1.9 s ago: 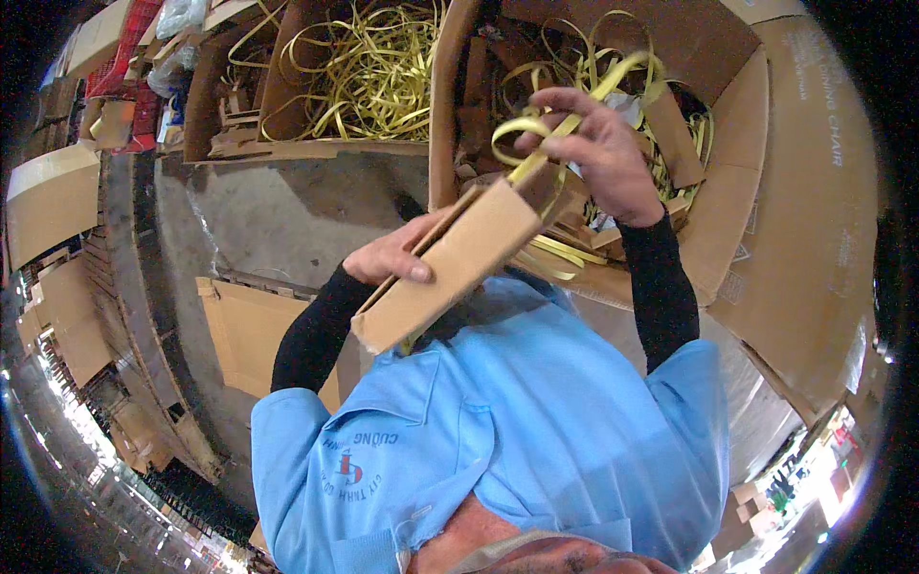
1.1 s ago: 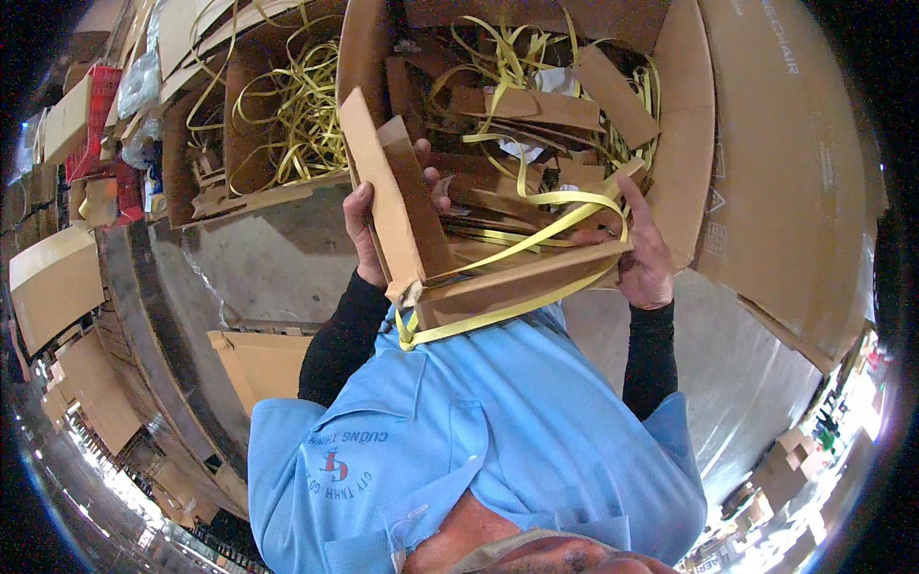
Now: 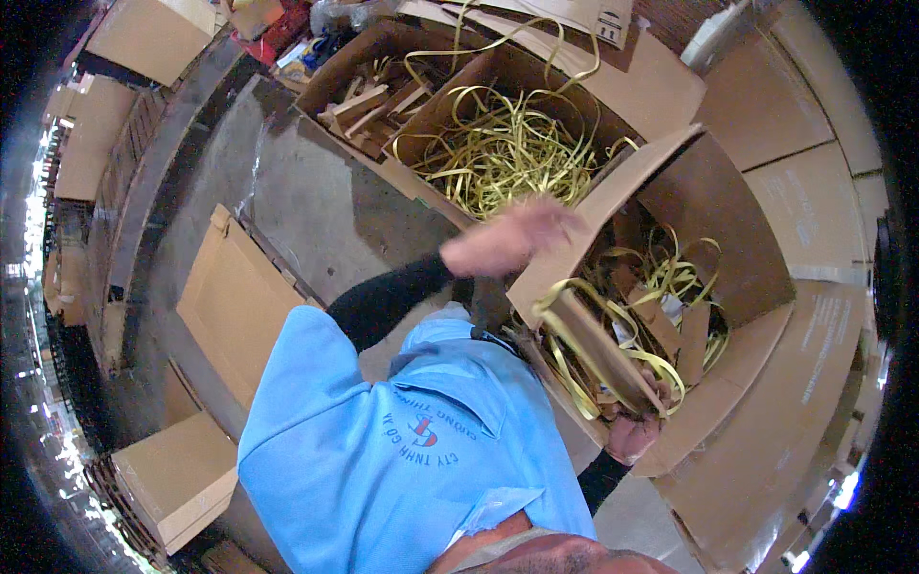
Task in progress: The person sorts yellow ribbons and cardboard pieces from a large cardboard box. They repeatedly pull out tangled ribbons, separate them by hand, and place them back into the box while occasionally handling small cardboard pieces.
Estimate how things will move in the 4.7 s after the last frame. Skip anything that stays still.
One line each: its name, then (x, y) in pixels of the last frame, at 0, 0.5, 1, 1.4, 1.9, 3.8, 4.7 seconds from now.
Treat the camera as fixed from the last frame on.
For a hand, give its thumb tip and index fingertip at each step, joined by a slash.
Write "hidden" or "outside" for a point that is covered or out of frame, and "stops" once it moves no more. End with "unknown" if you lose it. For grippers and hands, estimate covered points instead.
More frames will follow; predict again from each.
folded cardboard edge piece: (603, 349) (575, 242) hidden hidden hidden hidden hidden
looped yellow strap: (603, 319) (610, 373) (652, 277) stops
bunch of cardboard strips: hidden hidden (591, 336) (591, 336) (576, 354) (659, 409) (620, 381)
white printed paper label: hidden hidden (562, 316) (562, 316) (562, 316) (689, 371) (762, 274)
left hand: (542, 241)/(563, 223) (531, 275)/(551, 271) (387, 72)/(402, 76) (570, 293)/(574, 288) (572, 294)/(578, 285) (648, 329)/(631, 297) (757, 279)/(753, 280)
right hand: (653, 407)/(660, 382) (683, 404)/(683, 383) (737, 367)/(747, 365) (559, 365)/(577, 329) (565, 357)/(593, 322) (646, 456)/(657, 412) (586, 460)/(602, 404)

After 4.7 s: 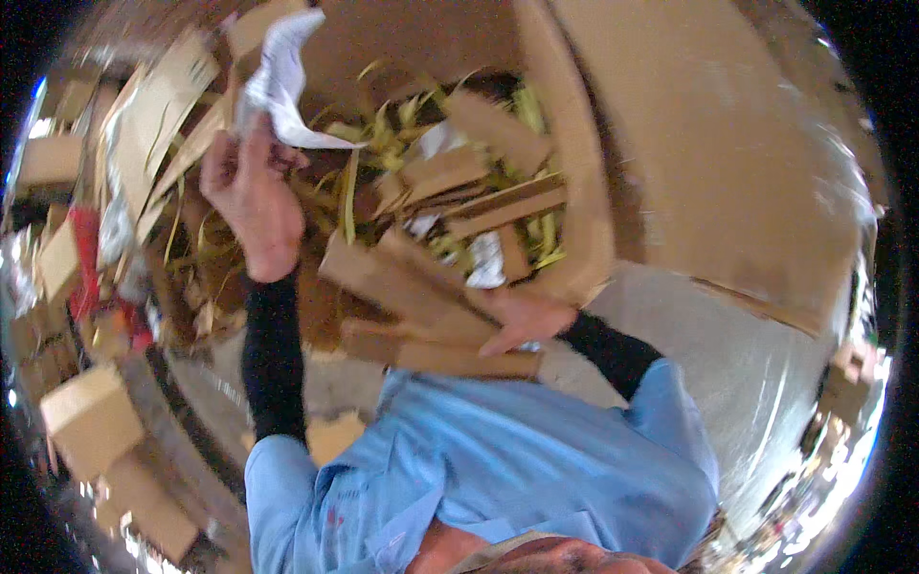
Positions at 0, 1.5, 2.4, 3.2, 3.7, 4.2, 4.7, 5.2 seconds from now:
bunch of cardboard strips: (409, 287) (218, 327) (182, 322) hidden hidden hidden hidden hidden
long cardboard strip: (439, 174) (439, 174) (439, 174) (450, 170) (326, 159) (354, 176) (351, 233) (238, 304)
folded cardboard strip: (503, 207) (503, 207) (503, 207) (478, 222) (487, 186) (390, 167) (332, 200) (235, 294)
left hand: (261, 115)/(260, 122) (221, 356)/(233, 308) (235, 308)/(235, 302) (443, 206)/(454, 158) (316, 148)/(305, 131) (348, 196)/(372, 165) (253, 256)/(283, 214) (186, 339)/(192, 308)
right hand: (484, 368)/(455, 301) (255, 387)/(204, 319) (522, 192)/(522, 147) (487, 235)/(501, 225) (498, 193)/(496, 185) (400, 198)/(393, 170) (320, 252)/(310, 198) (247, 325)/(236, 284)

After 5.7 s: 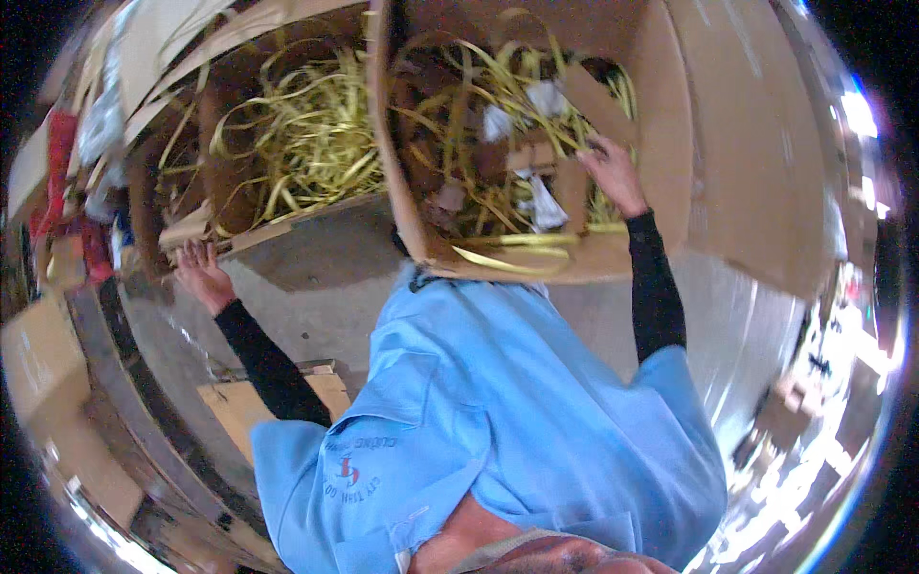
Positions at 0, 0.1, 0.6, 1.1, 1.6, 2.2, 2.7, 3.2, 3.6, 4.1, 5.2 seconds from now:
wide cardboard piece: (570, 194) (570, 194) (588, 189) (716, 138) (673, 154) (548, 212) (496, 187) (357, 278) (138, 265) (192, 220) hidden
flat cardboard piece: (596, 103) (596, 103) (596, 103) (596, 103) (596, 103) (582, 97) (546, 132) (387, 237) (134, 255) (192, 213) hidden
left hand: (180, 256)/(177, 245) (219, 227)/(214, 218) (530, 168)/(535, 141) (520, 135)/(509, 119) (501, 98)/(507, 95) (463, 180)/(486, 135) (423, 169)/(434, 142) (359, 214)/(333, 186) (119, 281)/(129, 268) (270, 233)/(262, 231) (485, 202)/(477, 180)
right hand: (575, 157)/(584, 139) (576, 174)/(588, 156) (561, 182)/(569, 166) (690, 132)/(683, 114) (629, 126)/(606, 114) (580, 113)/(596, 91) (570, 147)/(550, 129) (414, 235)/(401, 171) (475, 159)/(465, 125) (524, 164)/(525, 143) (637, 154)/(630, 152)

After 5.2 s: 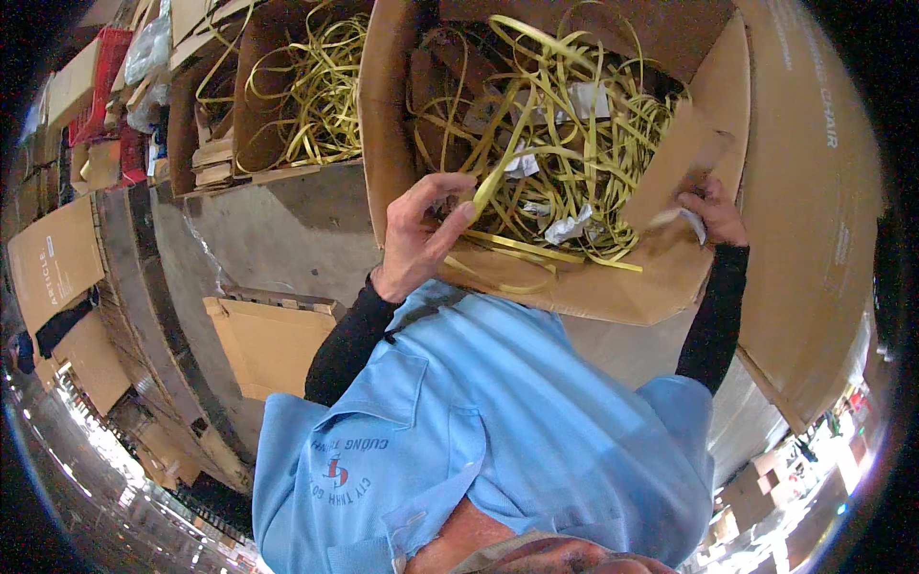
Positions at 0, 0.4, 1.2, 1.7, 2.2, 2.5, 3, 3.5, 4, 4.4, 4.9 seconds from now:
angled cardboard piece: (675, 165) (421, 161) (318, 211) (349, 155) (346, 151) (378, 211) (349, 183) (355, 125) (237, 217) (160, 201) (187, 151)
brown cardboard piece: hidden hidden (452, 136) (452, 136) (498, 92) (427, 76) (446, 98) (394, 79) (284, 241) (175, 200) (187, 158)
left hand: (469, 207)/(466, 181) (463, 185)/(425, 138) (312, 224)/(307, 172) (371, 162)/(348, 119) (392, 171)/(369, 128) (434, 209)/(385, 156) (400, 182)/(347, 137) (446, 146)/(386, 84) (235, 209)/(253, 160) (156, 208)/(138, 203) (469, 158)/(459, 134)
right hand: (674, 192)/(669, 186) (460, 235)/(457, 219) (613, 140)/(615, 120) (503, 127)/(495, 103) (517, 108)/(520, 106) (435, 79)/(447, 76) (460, 99)/(470, 85) (493, 91)/(479, 39) (390, 211)/(369, 151) (461, 189)/(457, 156) (484, 60)/(473, 34)

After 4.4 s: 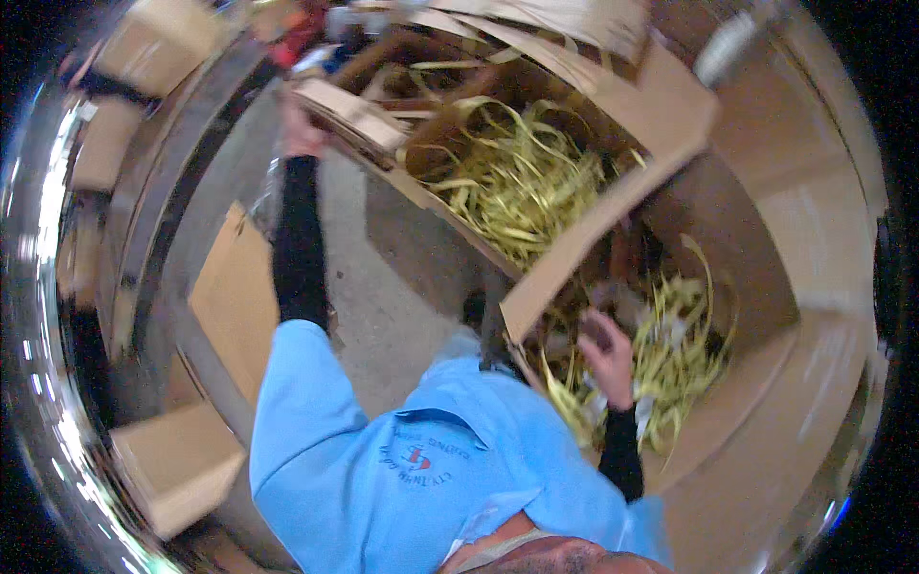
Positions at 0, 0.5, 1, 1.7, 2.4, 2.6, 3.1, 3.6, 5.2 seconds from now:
angled cardboard piece: (345, 112) (470, 134) hidden hidden hidden hidden hidden hidden hidden
brown cardboard piece: (356, 126) (465, 138) hidden hidden hidden hidden hidden hidden hidden
long tangled yellow strap: hidden hidden hidden (686, 295) (652, 291) (640, 310) (636, 332) (633, 342) (642, 347)
left hand: (334, 112)/(321, 88) (609, 327)/(617, 310) (641, 245)/(636, 215) (750, 144)/(747, 138) (742, 120)/(741, 107) (751, 156)/(750, 150) (640, 262)/(643, 244) (607, 344)/(618, 321) (606, 356)/(596, 351)
right hand: (579, 339)/(587, 314) (625, 251)/(634, 228) (653, 276)/(670, 248) (644, 298)/(659, 283) (674, 322)/(687, 311) (667, 352)/(668, 339) (696, 329)/(688, 301) (641, 219)/(644, 212) (750, 291)/(753, 262)

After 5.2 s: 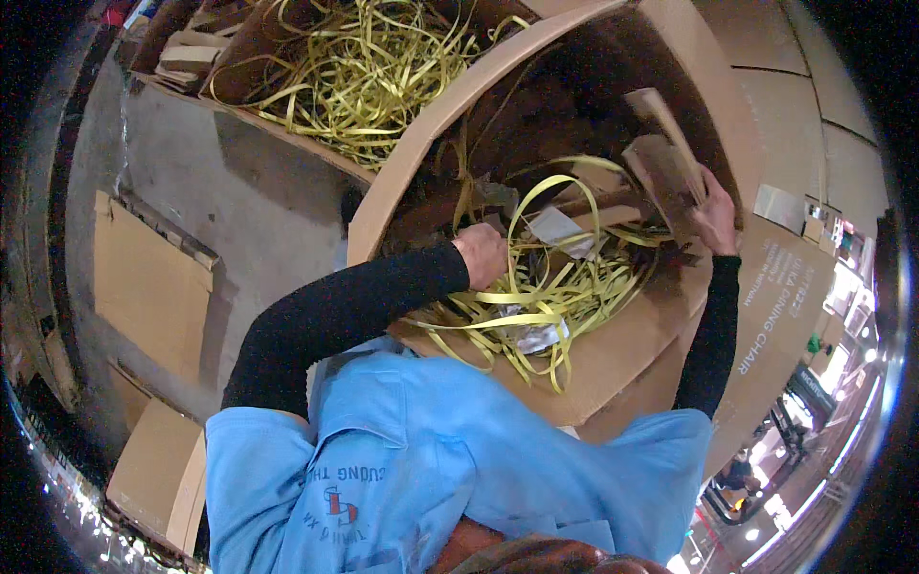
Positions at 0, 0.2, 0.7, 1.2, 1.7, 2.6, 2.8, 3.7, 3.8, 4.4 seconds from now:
bunch of bent cardboard pieces: (665, 161) (732, 177) (715, 158) (695, 138) (608, 40) (190, 41) (190, 41) hidden hidden hidden
long tangled yellow strap: (538, 265) (539, 269) (559, 266) (554, 263) (534, 270) (498, 277) (508, 297) (667, 438) (628, 410) (117, 386)
white paper slip: (561, 232) (561, 232) (561, 232) (561, 232) (561, 232) (561, 232) (561, 232) (636, 382) (637, 389) (622, 184)
left hand: (496, 269)/(484, 262) (486, 262)/(482, 256) (512, 261)/(512, 256) (538, 255)/(537, 243) (534, 260)/(543, 247) (473, 254)/(494, 243) (472, 282)/(482, 242) (687, 324)/(711, 284) (803, 212)/(758, 216) unknown
right hand: (683, 196)/(688, 162) (732, 214)/(750, 191) (818, 212)/(812, 176) (780, 171)/(756, 128) (710, 57)/(649, 5) (503, 78)/(539, 23) (550, 301)/(589, 263) (738, 439)/(760, 422) (761, 358)/(779, 350) (701, 119)/(692, 104)

